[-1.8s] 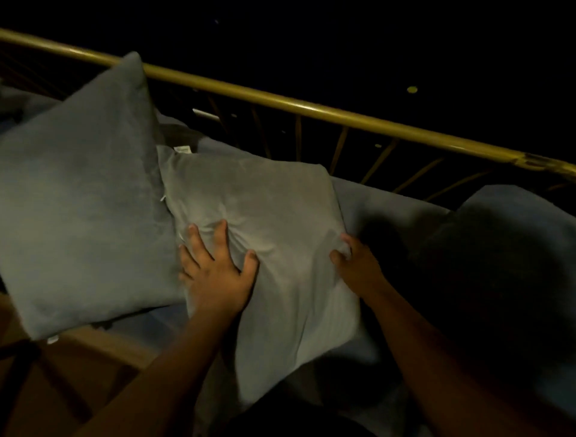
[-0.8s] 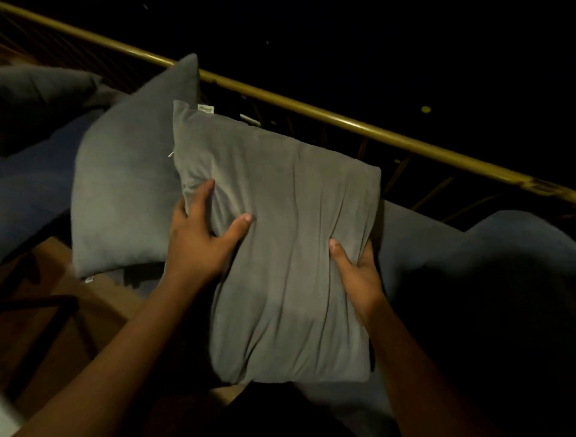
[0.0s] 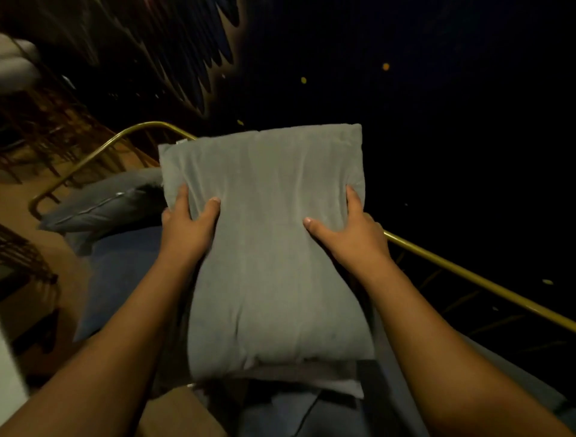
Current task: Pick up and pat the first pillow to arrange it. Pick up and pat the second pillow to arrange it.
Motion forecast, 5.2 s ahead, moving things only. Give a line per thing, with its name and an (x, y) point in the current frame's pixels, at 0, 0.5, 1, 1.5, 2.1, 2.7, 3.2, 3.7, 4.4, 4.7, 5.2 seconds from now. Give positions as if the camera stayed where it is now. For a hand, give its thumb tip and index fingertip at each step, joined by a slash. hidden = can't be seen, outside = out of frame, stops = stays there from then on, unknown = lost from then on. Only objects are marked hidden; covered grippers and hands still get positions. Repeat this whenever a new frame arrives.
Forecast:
gray pillow with white tag: (272, 248) (288, 256) (253, 273) stops
left hand: (215, 197)/(188, 182) (264, 211)/(253, 189) (398, 310)/(395, 286) outside outside outside outside outside outside outside (397, 327)/(396, 305)
right hand: (308, 217)/(352, 183) (312, 213)/(342, 196) (422, 315)/(437, 296) outside outside outside outside outside outside outside (413, 322)/(423, 305)

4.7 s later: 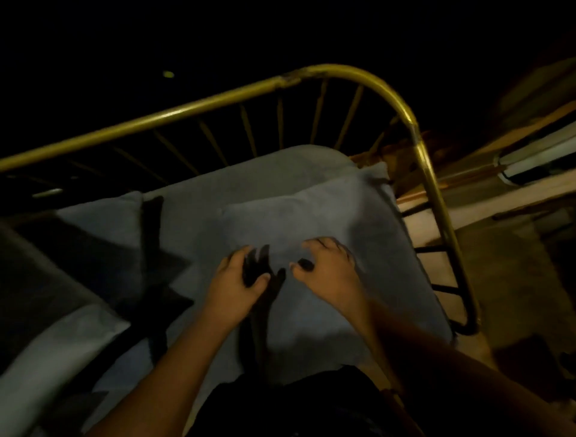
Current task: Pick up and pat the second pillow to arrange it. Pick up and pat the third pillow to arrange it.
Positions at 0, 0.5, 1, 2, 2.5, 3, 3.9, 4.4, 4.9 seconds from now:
gray pillow with white tag: (36, 333) (36, 333) (36, 333) outside (192, 85) (257, 77) (278, 110) (286, 131) (286, 131)
left hand: (267, 276)/(249, 247) outside outside outside (42, 227)/outside (231, 150)/(179, 110) (271, 97)/(241, 13) (247, 104)/(224, 50) outside
right hand: (292, 262)/(303, 239) outside outside outside (224, 154)/(307, 7) (336, 112)/(396, 40) (303, 59)/outside (304, 85)/(320, 41) (39, 283)/(47, 260)

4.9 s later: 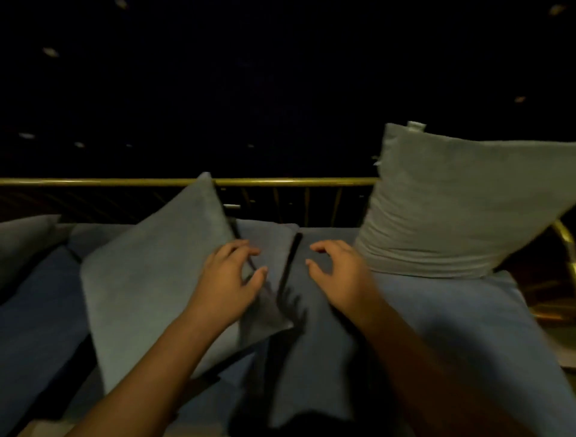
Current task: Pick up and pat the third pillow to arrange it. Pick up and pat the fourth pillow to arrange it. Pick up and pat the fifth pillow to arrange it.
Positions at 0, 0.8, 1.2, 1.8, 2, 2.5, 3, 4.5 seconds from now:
smooth gray pillow: (171, 284) (171, 284) (203, 298) (217, 274) (269, 257) (519, 268) (528, 302) (528, 302)
blue pillow: (265, 248) (265, 248) (265, 248) (265, 248) (265, 248) (265, 248) (265, 248) (210, 287)
left hand: (261, 268)/(257, 250) (129, 294)/(111, 283) (98, 286)/(97, 299) (119, 269)/(104, 256) (183, 253)/(159, 218) (461, 284)/(399, 210) (404, 307)/(402, 284) (150, 262)/(146, 260)
right hand: (309, 262)/(313, 250) (190, 265)/(208, 241) (179, 245)/(213, 216) (223, 240)/(281, 202) (307, 232)/(388, 200) outside (458, 309)/(495, 290) (222, 272)/(257, 253)

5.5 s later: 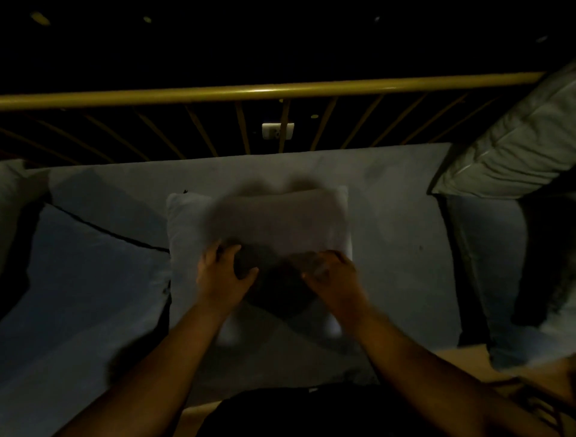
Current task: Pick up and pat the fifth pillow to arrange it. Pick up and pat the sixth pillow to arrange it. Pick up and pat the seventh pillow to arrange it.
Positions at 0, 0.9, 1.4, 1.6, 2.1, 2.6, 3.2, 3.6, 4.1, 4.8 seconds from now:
smooth gray pillow: outside outside outside outside outside hidden (205, 15) hidden hidden hidden
blue pillow: (265, 288) (268, 303) stops
left hand: (254, 269)/(235, 243) outside outside outside outside (458, 175)/(379, 61) (174, 138)/(98, 77) (190, 142)/(103, 79) (173, 187)/(157, 156) outside
right hand: (303, 275)/(314, 255) outside outside outside outside outside (298, 158)/(373, 94) (272, 110)/(338, 42) (231, 144)/(239, 97) outside

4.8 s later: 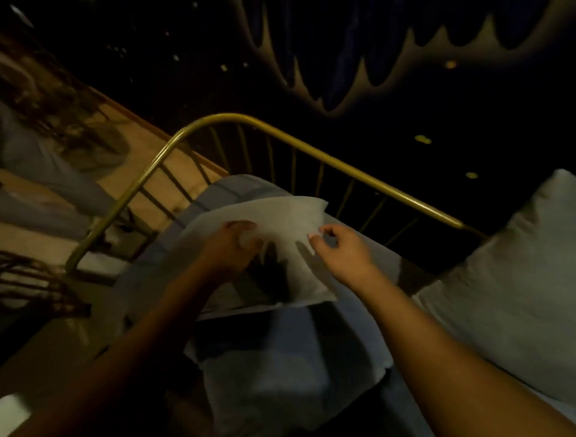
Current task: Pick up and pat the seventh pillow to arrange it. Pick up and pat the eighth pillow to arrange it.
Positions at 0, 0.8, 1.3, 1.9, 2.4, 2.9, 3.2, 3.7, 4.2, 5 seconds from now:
gray pillow with zipper: (248, 261) (263, 274) (291, 277) (522, 327) (530, 333) (544, 348) (537, 336) (517, 330) (508, 355) (508, 355)
left hand: (258, 238)/(252, 225) (190, 235)/(179, 248) (214, 241)/(195, 223) (518, 402)/(445, 279) outside/(494, 348) (540, 419)/(518, 345) (547, 407)/(505, 312) outside/(557, 316) (522, 379)/(501, 317) (236, 319)/(208, 311)
right hand: (308, 235)/(316, 230) (273, 215)/(314, 213) (323, 248)/(377, 222) outside outside outside outside outside outside (307, 284)/(328, 271)

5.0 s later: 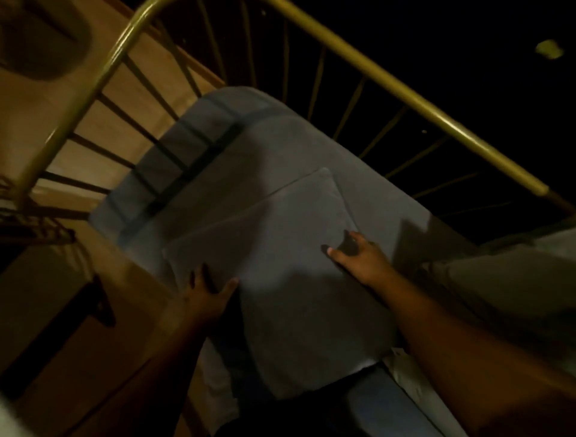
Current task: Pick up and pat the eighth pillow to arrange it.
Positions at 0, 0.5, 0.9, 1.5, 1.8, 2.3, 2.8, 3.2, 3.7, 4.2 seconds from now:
gray pillow with zipper: (513, 297) (513, 297) (513, 297) (513, 297) (513, 297) (513, 297) (513, 297) (513, 297) (486, 307) (400, 194)
blue pillow: (288, 284) (274, 283) (210, 224) (180, 213) (183, 217) (192, 211) stops
right hand: (325, 248)/(349, 230) (306, 251)/(342, 218) (238, 196)/(275, 149) (180, 154)/(203, 115) (195, 179)/(200, 145) (302, 211)/(316, 183) outside outside outside outside

